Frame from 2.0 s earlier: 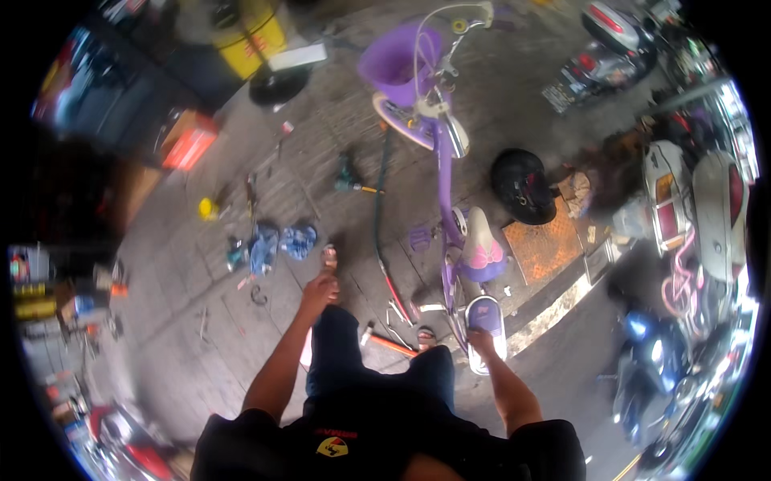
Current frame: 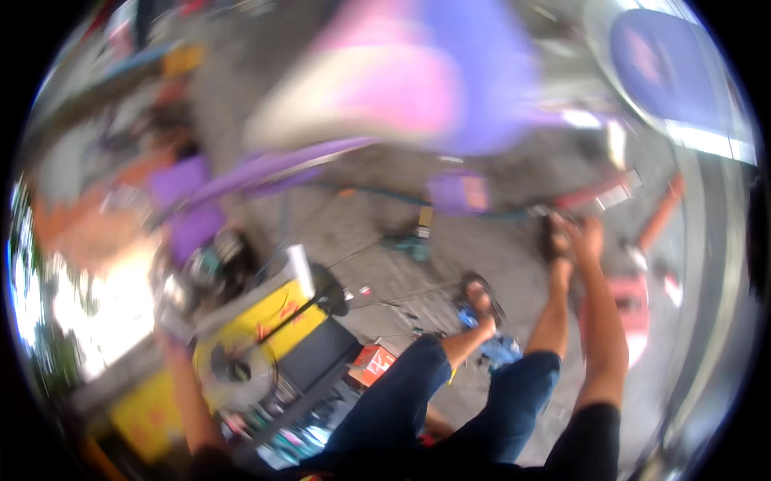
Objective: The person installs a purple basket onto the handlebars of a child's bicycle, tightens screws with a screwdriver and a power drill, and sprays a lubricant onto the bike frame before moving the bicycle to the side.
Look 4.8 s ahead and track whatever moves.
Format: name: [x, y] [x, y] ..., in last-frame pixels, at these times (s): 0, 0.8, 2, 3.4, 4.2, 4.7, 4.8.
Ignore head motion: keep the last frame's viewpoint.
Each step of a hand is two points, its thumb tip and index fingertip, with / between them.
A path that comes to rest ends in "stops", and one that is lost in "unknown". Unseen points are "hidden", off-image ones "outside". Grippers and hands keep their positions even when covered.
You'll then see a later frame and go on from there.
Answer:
purple child's bicycle: [325, 156] [196, 230] [157, 236] [168, 235] [155, 215] [179, 206] [176, 207]
left hand: [162, 304]/[168, 295] [178, 313]/[195, 293] [173, 238]/[173, 223] [176, 219]/[174, 207] [194, 232]/[179, 214] [184, 224]/[179, 207] [185, 228]/[181, 211]
right hand: [566, 223]/[579, 221] [263, 297]/[270, 291] [186, 237]/[190, 224] [206, 219]/[216, 205] [175, 268]/[186, 245] [182, 251]/[205, 231] [176, 266]/[202, 254]

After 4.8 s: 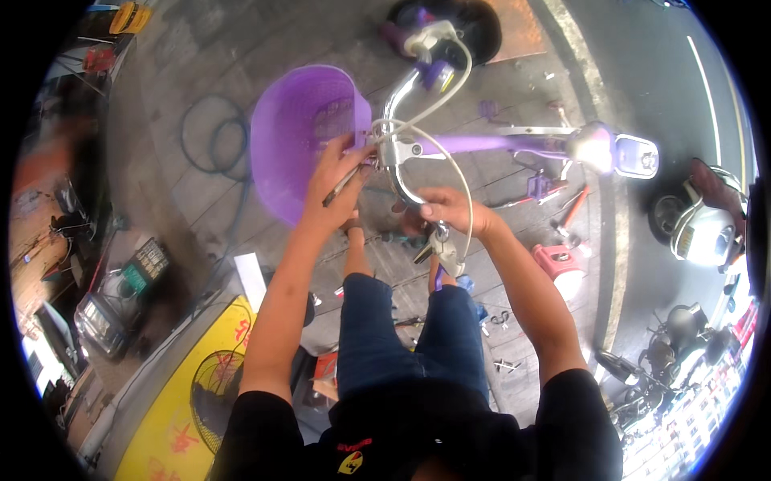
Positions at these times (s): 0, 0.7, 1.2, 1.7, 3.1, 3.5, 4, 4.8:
purple child's bicycle: [452, 144] [457, 149] [454, 156] [474, 160] [456, 172] [456, 179] [452, 188] [445, 198]
purple plastic basket: [310, 142] [311, 146] [315, 147] [315, 141] [358, 132] [350, 139] [338, 145] [346, 136]
slim metal hand tool: [341, 186] [362, 184] [369, 180] [372, 176] hidden hidden [414, 198] hidden
left hand: [364, 174]/[370, 151] [378, 167]/[388, 149] [385, 164]/[397, 144] [388, 167]/[395, 142] [421, 162]/[434, 151] [415, 154]/[413, 150] [397, 166]/[409, 168] [397, 163]/[413, 162]
right hand: [421, 209]/[399, 207] [426, 240]/[432, 195] [421, 232]/[435, 186] [418, 224]/[435, 192] [432, 225]/[448, 190] [427, 224]/[443, 184] [435, 222]/[448, 184] [441, 223]/[454, 189]

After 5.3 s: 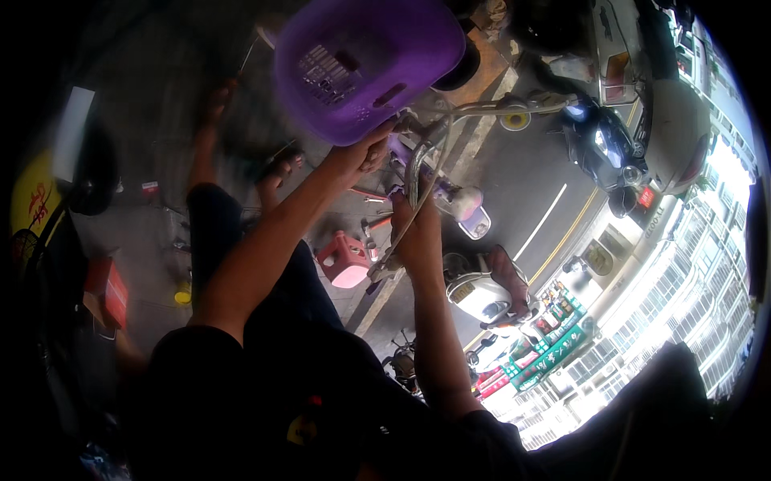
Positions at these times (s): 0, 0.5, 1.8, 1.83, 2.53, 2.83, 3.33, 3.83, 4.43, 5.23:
purple child's bicycle: [422, 168] [413, 164] [453, 203] [452, 199] [421, 172] [399, 145] [392, 149] [392, 149] [394, 153] [397, 134]
purple plastic basket: [365, 66] [379, 74] [378, 84] stops
slim metal hand tool: hidden hidden [523, 94] [524, 85] [524, 89] [525, 90] [525, 92] [489, 112] [474, 144] hidden
left hand: [387, 121]/[383, 143] [403, 134]/[404, 117] [523, 126]/[541, 92] [524, 119]/[539, 84] [572, 105]/[571, 105] [569, 91]/[569, 96] [522, 104]/[533, 99] [468, 120]/[478, 143] [451, 152]/[469, 160] [435, 123]/[449, 164]
right hand: [399, 194]/[417, 170] [409, 200]/[423, 178] [390, 256]/[403, 240] [386, 254]/[400, 239] [404, 241]/[410, 255] [423, 245]/[432, 256] [418, 244]/[425, 258] [428, 249]/[435, 264] [417, 258]/[431, 287] [417, 116]/[444, 131]

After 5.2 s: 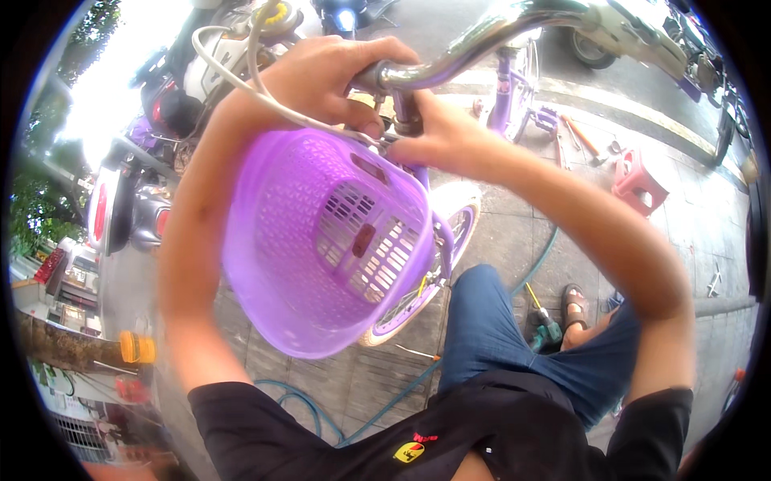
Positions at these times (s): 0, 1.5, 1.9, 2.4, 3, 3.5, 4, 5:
purple child's bicycle: [428, 162] [432, 170] [431, 170] [439, 147] [432, 129] [445, 138] [446, 132] [443, 124]
left hand: [373, 118]/[418, 65] [368, 127]/[408, 58] [361, 118]/[414, 56] [376, 99]/[403, 54] [376, 94]/[376, 63] [374, 84]/[377, 56] [374, 91]/[394, 51] [377, 79]/[381, 43]
right hand: [379, 148]/[402, 103] [426, 132]/[433, 123] [433, 137]/[435, 131] [435, 141]/[444, 135] [431, 144]/[445, 137] [438, 158]/[443, 148] [420, 119]/[432, 119] [400, 131]/[421, 126]

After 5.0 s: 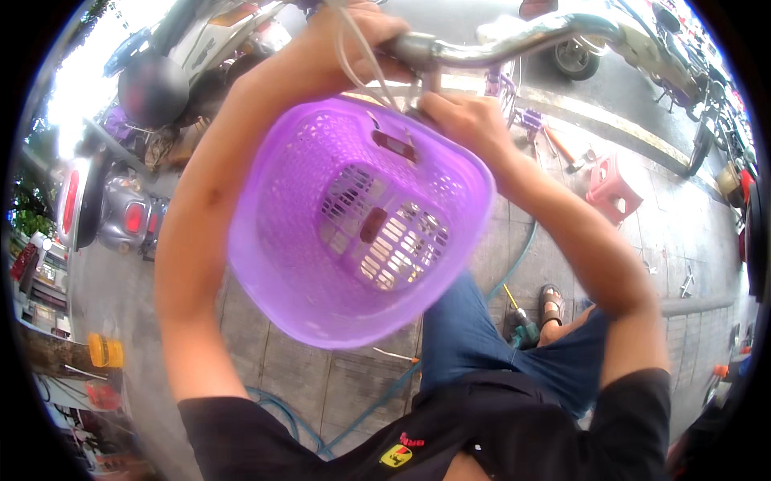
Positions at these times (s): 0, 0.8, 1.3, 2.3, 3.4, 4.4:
purple child's bicycle: [452, 120] [457, 128] [454, 119] [466, 95] [465, 100] [458, 168]
left hand: [391, 70]/[399, 36] [391, 81]/[402, 49] [399, 77]/[413, 42] [415, 94]/[401, 67] [444, 73]/[431, 43] [428, 72]/[418, 36]
right hand: [409, 125]/[428, 121] [430, 134]/[443, 135] [428, 112]/[429, 115] [437, 104]/[451, 102] [436, 126]/[451, 132] [407, 130]/[435, 88]

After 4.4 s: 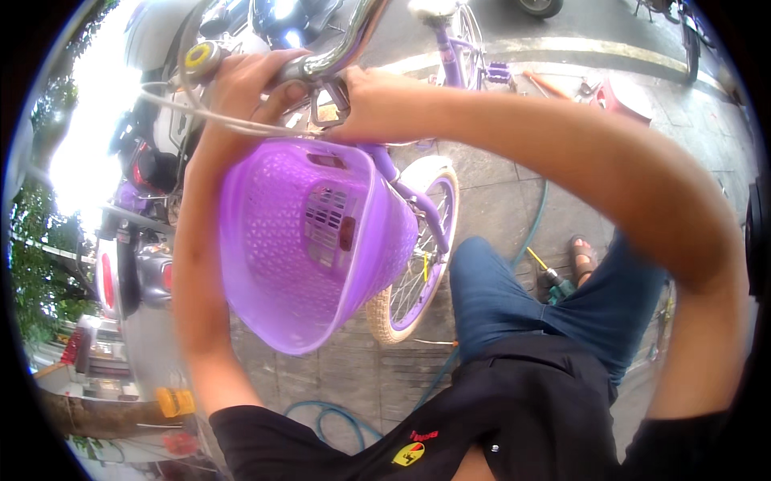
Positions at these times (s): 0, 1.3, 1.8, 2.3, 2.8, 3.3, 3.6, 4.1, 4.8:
purple child's bicycle: [392, 156] [381, 102] [374, 107] [360, 107] [389, 96] [386, 128] [403, 168] [409, 167] [393, 131]
left hand: [311, 87]/[300, 55] [323, 84]/[306, 47] [327, 81]/[312, 47] [326, 91]/[309, 55] [329, 92]/[319, 57] [279, 88]/[279, 57] [274, 95]/[273, 65] [236, 105]/[237, 73] [238, 89]/[241, 54]
right hand: [329, 140]/[353, 86] [348, 134]/[353, 96] [326, 91]/[344, 91] [333, 90]/[354, 96] [348, 98]/[362, 94] [352, 123]/[345, 120] [343, 142]/[337, 139] [331, 145]/[332, 139] [444, 135]/[435, 129]

